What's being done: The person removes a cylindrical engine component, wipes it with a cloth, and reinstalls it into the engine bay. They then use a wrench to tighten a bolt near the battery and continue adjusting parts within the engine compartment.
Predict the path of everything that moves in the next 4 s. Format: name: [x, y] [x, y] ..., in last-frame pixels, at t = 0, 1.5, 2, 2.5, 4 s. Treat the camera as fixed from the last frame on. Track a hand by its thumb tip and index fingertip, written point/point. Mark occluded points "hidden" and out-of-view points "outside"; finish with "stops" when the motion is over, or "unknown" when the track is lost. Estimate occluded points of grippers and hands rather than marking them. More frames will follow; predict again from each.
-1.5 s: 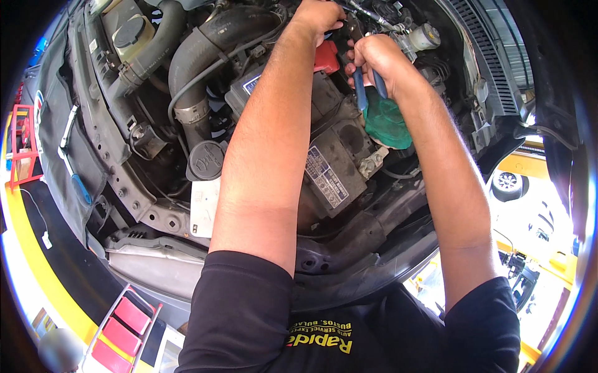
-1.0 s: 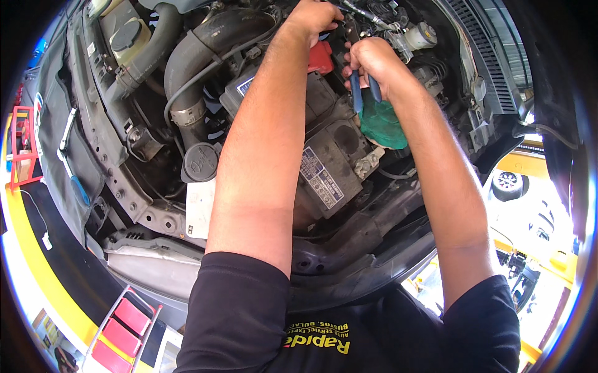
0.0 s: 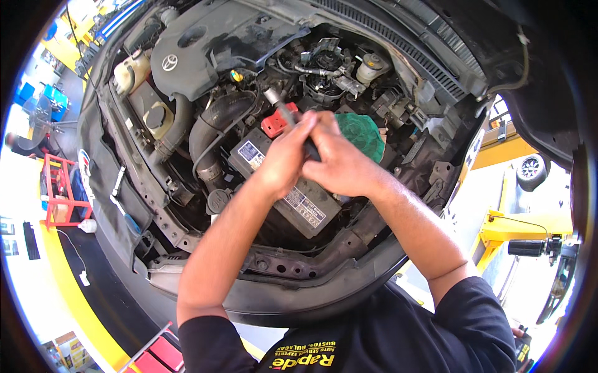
green and white cloth: [360, 137] [322, 44] [297, 67] [262, 54] [349, 129]
metal socket wrench: [288, 117] [247, 162] [241, 160] [250, 155] [242, 160]
left hand: [307, 112]/[321, 117] [257, 160]/[268, 172] [260, 162]/[265, 170] [267, 160]/[271, 167] [262, 167]/[260, 168]
right hand: [311, 157]/[303, 123] [326, 51]/[332, 45] [304, 65]/[298, 55] [283, 61]/[270, 58] [273, 131]/[265, 115]

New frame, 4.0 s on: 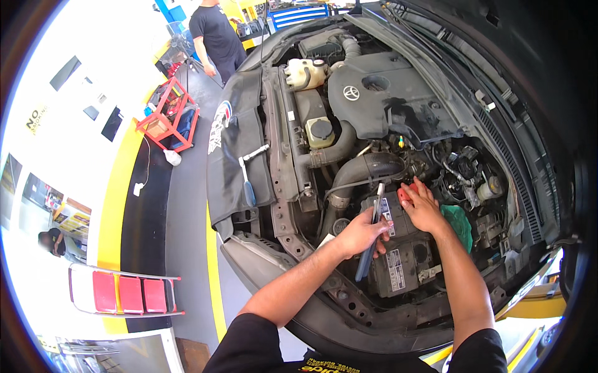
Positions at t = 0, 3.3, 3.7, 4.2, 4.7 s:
blue-handled pliers: [369, 244] [375, 241] [364, 247] [394, 231] [421, 214]
green and white cloth: [457, 227] [457, 227] [457, 219] [446, 222] [465, 217]
left hand: [390, 222]/[385, 221] [396, 218]/[392, 216] [382, 227]/[382, 213] [396, 219]/[395, 195] [416, 221]/[416, 196]

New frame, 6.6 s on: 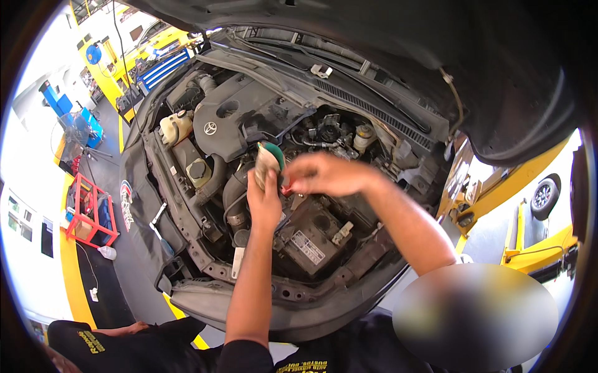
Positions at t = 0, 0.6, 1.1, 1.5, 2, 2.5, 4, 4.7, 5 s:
green and white cloth: [269, 161] [285, 198] [281, 198] [272, 205] [304, 233] [300, 232] [313, 194] [341, 185] [342, 181]
bent silver metal bracket: [321, 71] [318, 68] [329, 66] [322, 73] [297, 202] [298, 211] [352, 140] [348, 151] [346, 151]
left hand: [270, 169]/[272, 169] [290, 213]/[278, 201] [278, 207]/[268, 195] [259, 200]/[264, 190] [292, 213]/[294, 205] [287, 212]/[292, 212] [305, 185]/[306, 176] [341, 169]/[335, 166] [342, 169]/[337, 150]
right hand: [294, 189]/[286, 171] [324, 75]/[319, 74] [324, 73]/[321, 70] [327, 78]/[320, 75] [316, 204]/[309, 205] [315, 204]/[305, 198] [361, 144]/[360, 151] [353, 154]/[356, 157] [351, 153]/[355, 155]

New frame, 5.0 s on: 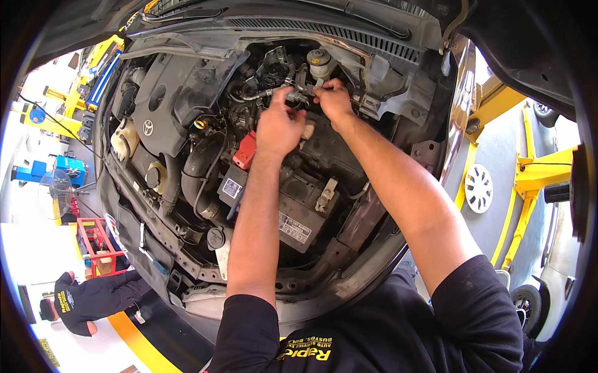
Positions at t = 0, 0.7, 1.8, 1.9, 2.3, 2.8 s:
green and white cloth: [306, 131] [276, 146] [271, 153] [277, 147] stops
left hand: [303, 114]/[290, 92] [320, 125]/[304, 87] [313, 129]/[292, 94] [321, 122]/[302, 88] stops
right hand: [313, 87]/[319, 88] [311, 85]/[318, 85] [311, 87]/[313, 88] [330, 82]/[330, 82] [331, 77]/[329, 77] [313, 87]/[310, 82]

